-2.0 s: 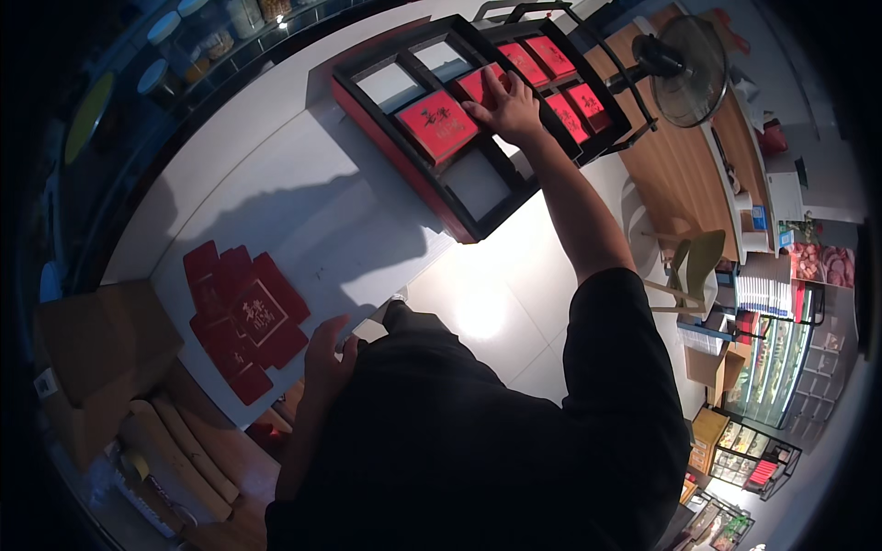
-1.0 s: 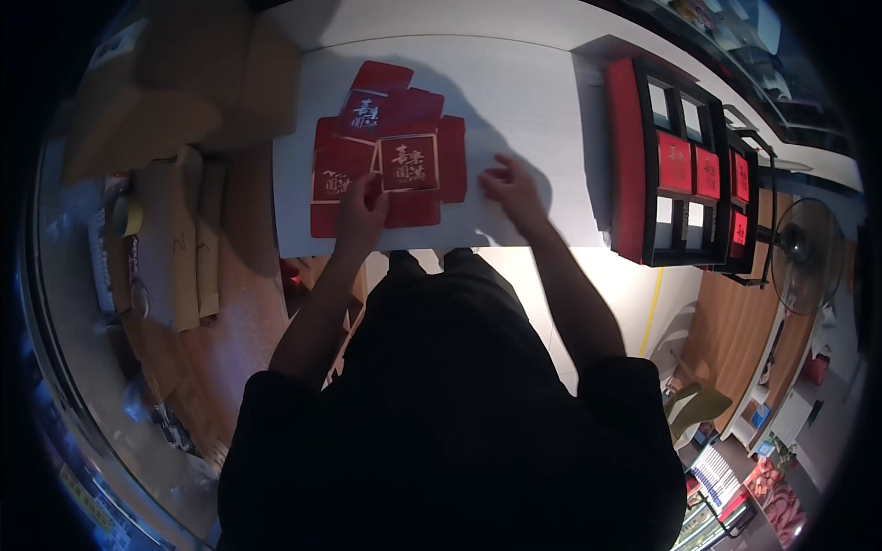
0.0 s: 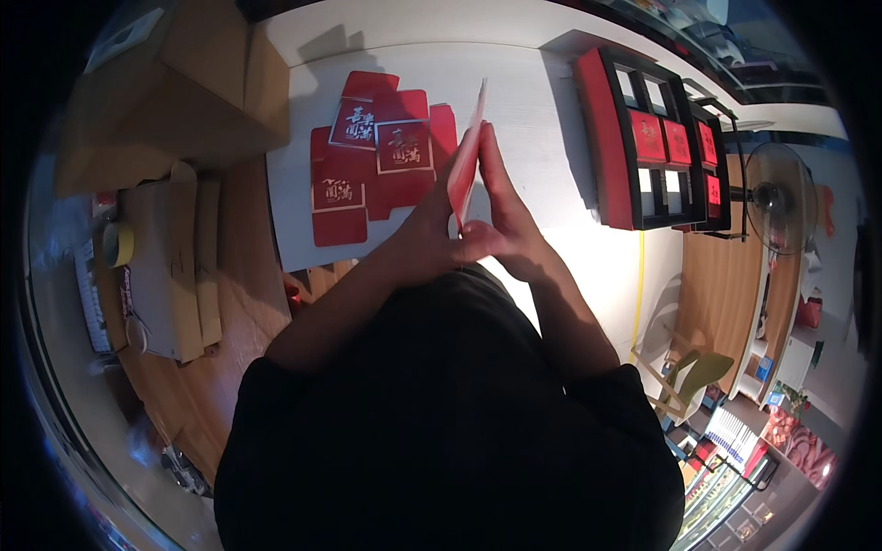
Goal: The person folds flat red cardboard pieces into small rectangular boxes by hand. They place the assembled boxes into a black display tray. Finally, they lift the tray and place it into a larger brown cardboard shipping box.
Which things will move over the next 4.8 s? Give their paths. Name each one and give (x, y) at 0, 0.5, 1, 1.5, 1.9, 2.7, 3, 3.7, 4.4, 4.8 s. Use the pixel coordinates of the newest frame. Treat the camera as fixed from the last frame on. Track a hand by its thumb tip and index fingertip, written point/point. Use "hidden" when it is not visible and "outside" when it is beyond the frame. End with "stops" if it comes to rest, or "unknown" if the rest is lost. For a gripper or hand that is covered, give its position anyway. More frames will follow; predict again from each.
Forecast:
red cardboard box with gold lettering: (467, 163) (561, 197) (587, 230) (585, 229) (534, 247) (567, 221) (554, 213) (530, 203) (527, 203) (535, 216)
left hand: (503, 243)/(469, 145) (514, 230)/(540, 144) (550, 267)/(572, 180) (559, 249)/(586, 169) (526, 226)/(546, 165) (528, 217)/(533, 136) (526, 193)/(519, 116) (476, 167)/(455, 96) (484, 207)/(485, 145) (500, 221)/(466, 87)
right hand: (454, 237)/(490, 128) (576, 275)/(518, 165) (626, 311)/(536, 177) (640, 261)/(540, 175) (603, 223)/(544, 166) (629, 270)/(622, 126) (629, 241)/(608, 144) (559, 226)/(589, 146) (555, 230)/(582, 176) (584, 243)/(644, 143)

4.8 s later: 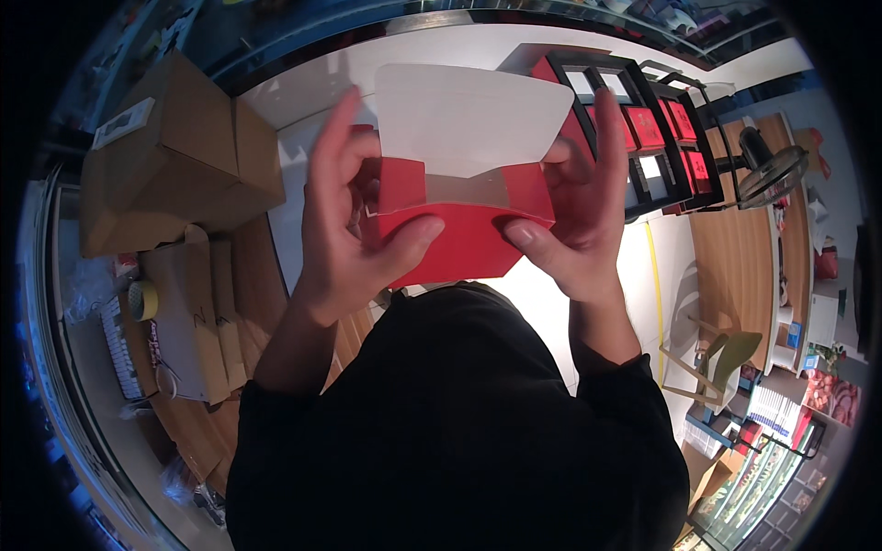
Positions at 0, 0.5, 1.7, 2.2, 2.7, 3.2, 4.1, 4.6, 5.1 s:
red cardboard box with gold lettering: (463, 214) (463, 223) (460, 246) (454, 255) (466, 262) (454, 258) (460, 264) (462, 196) (472, 195)
left hand: (442, 226)/(389, 128) (456, 261)/(450, 182) (419, 192)/(439, 163) (423, 208)/(443, 191) (429, 214)/(443, 188) (425, 216)/(438, 189) (460, 259)/(454, 185) (485, 229)/(433, 105) (479, 251)/(455, 126)
right hand: (511, 227)/(543, 128) (505, 244)/(520, 193) (517, 220)/(507, 181) (491, 280)/(484, 219) (521, 243)/(502, 205) (499, 270)/(485, 220) (517, 243)/(503, 209) (512, 195)/(504, 135) (503, 183)/(504, 120)

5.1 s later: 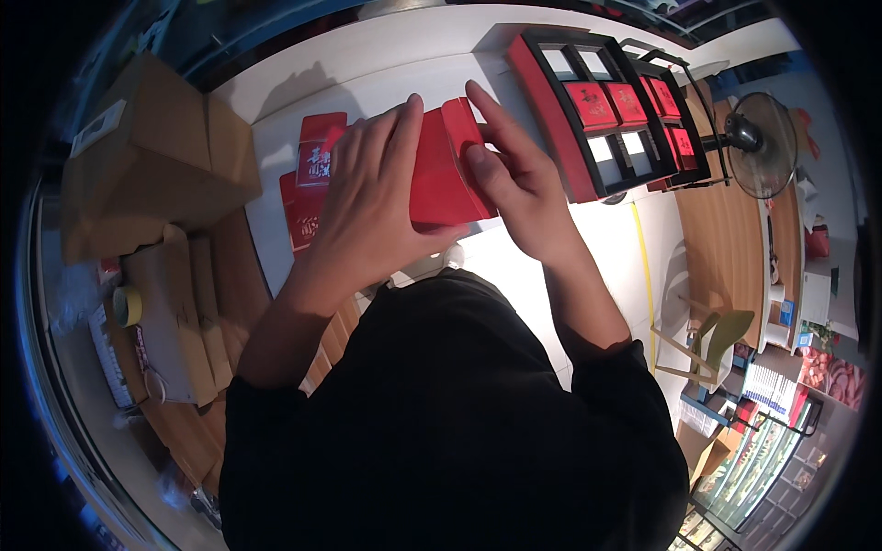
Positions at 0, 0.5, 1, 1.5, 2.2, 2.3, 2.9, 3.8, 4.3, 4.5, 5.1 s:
red cardboard box with gold lettering: (441, 168) (440, 163) (437, 167) (446, 166) (455, 135) (457, 137) (471, 145) (469, 210) (475, 112) (484, 155) (447, 190)
left hand: (454, 227)/(420, 100) (455, 222)/(424, 102) (429, 219)/(427, 107) (442, 218)/(435, 110) (464, 199)/(464, 79) (464, 196)/(465, 81) (470, 194)/(481, 103) (440, 159)/(448, 132) (424, 155)/(412, 115) (450, 161)/(405, 68) (428, 189)/(409, 155)
right hand: (471, 153)/(471, 91) (461, 157)/(465, 98) (475, 201)/(466, 115) (476, 194)/(487, 117) (503, 165)/(494, 110) (502, 163)/(494, 112) (502, 182)/(508, 126) (512, 168)/(493, 140) (497, 140)/(533, 94) (504, 181)/(577, 81) (493, 195)/(489, 148)

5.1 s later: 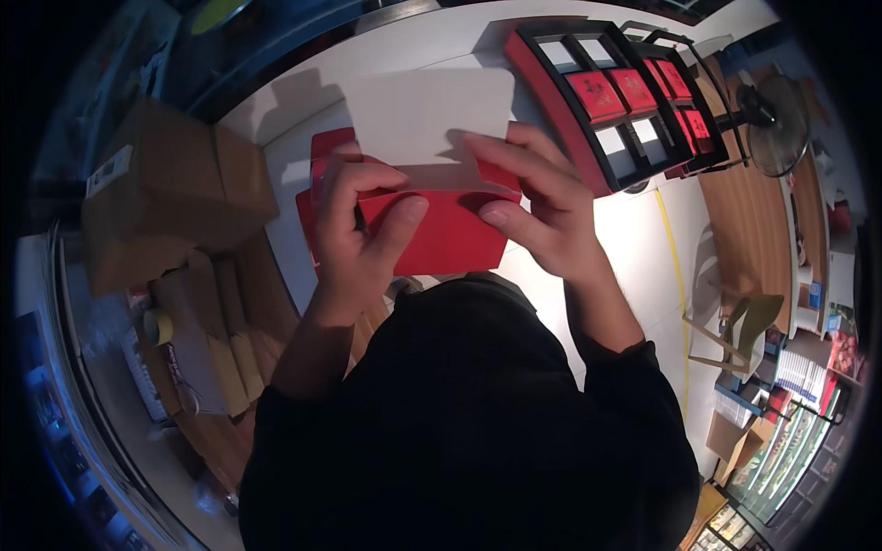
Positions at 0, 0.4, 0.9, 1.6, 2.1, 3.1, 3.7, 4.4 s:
red cardboard box with gold lettering: (438, 207) (450, 220) (413, 221) (430, 209) (444, 200) (417, 185) (402, 165) (444, 236)
left hand: (422, 207)/(400, 175) (447, 241)/(430, 186) (420, 220)/(386, 143) (423, 237)/(399, 168) (437, 227)/(353, 125) (449, 241)/(376, 132) (427, 212)/(351, 115) (413, 204)/(428, 180)
right hand: (483, 208)/(476, 161) (543, 112)/(486, 98) (441, 247)/(411, 183) (454, 247)/(446, 183) (473, 198)/(466, 139) (451, 175)/(428, 102) (442, 197)/(423, 127) (470, 215)/(445, 191)

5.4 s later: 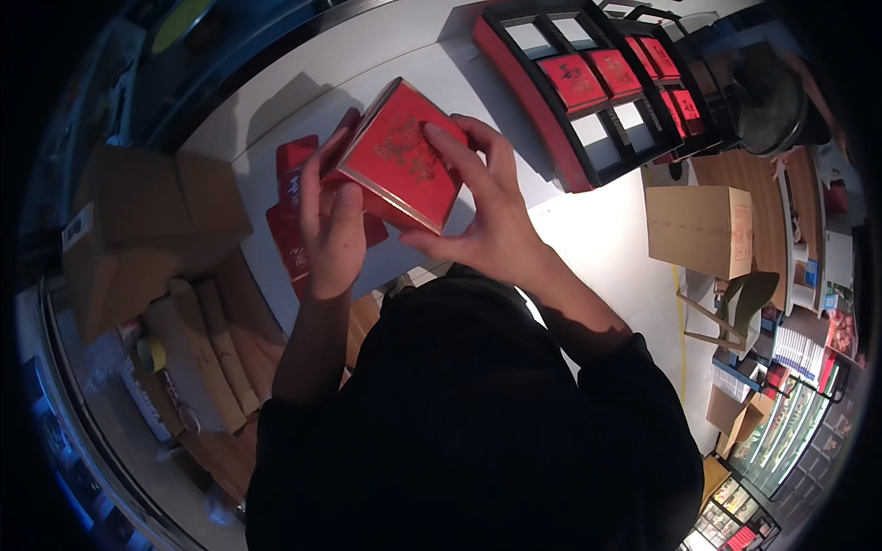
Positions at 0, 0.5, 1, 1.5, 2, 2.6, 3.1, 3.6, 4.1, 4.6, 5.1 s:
red cardboard box with gold lettering: (402, 156) (400, 133) (511, 113) (568, 19) (566, 22) (566, 31) (581, 25) stops
red cardboard box with gold lettering: hidden (340, 201) (340, 201) (340, 201) (340, 201) (340, 201) (345, 198) (341, 165) (391, 203) (430, 218) (470, 190)
left hand: (345, 183)/(338, 130) (365, 159)/(351, 126) (468, 203)/(434, 164) (452, 242)/(445, 209) (463, 247)/(459, 219) (449, 247)/(441, 226) (348, 229)/(325, 221) (356, 218)/(350, 198) (400, 223)/(375, 159) (367, 200)/(381, 139) (422, 169)/(419, 118)
right hand: (411, 242)/(430, 131) (456, 202)/(498, 91) (516, 117)/(507, 76) (559, 33)/(573, 3) (556, 36)/(571, 5) (545, 35)/(568, 10) (397, 159)/(403, 142) (378, 221)/(392, 144) (421, 244)/(387, 207) (471, 248)/(393, 172) (531, 275)/(495, 114)

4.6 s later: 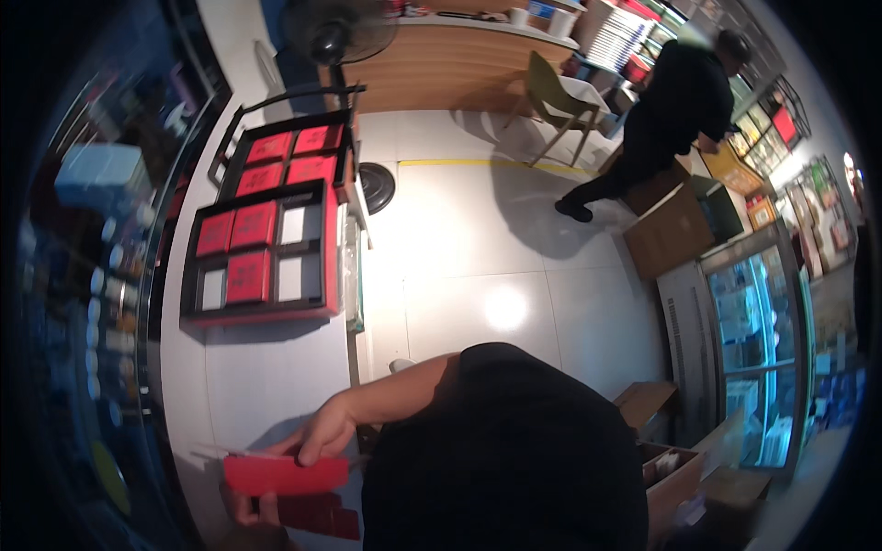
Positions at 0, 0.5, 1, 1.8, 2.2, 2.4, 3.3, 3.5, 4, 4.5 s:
red cardboard box with gold lettering: (283, 472) (266, 451) (233, 462) (258, 532) (271, 530) (269, 532) (267, 539) (269, 538) (271, 541) (251, 509)
left hand: (265, 494)/(235, 465) (256, 457)/(229, 438) (258, 492)/(224, 494) (272, 545)/(231, 541) (279, 536)/(252, 534) (277, 534)/(253, 533) (290, 533)/(245, 536) (289, 535)/(247, 532) (280, 536)/(250, 534) (295, 500)/(223, 524)
right hand: (301, 467)/(254, 471) (303, 466)/(227, 414) (273, 466)/(223, 382) (286, 519)/(224, 484) (297, 510)/(264, 503) (283, 515)/(247, 503) (291, 533)/(250, 521) (290, 527)/(250, 519) (286, 528)/(256, 521) (239, 485)/(219, 472)

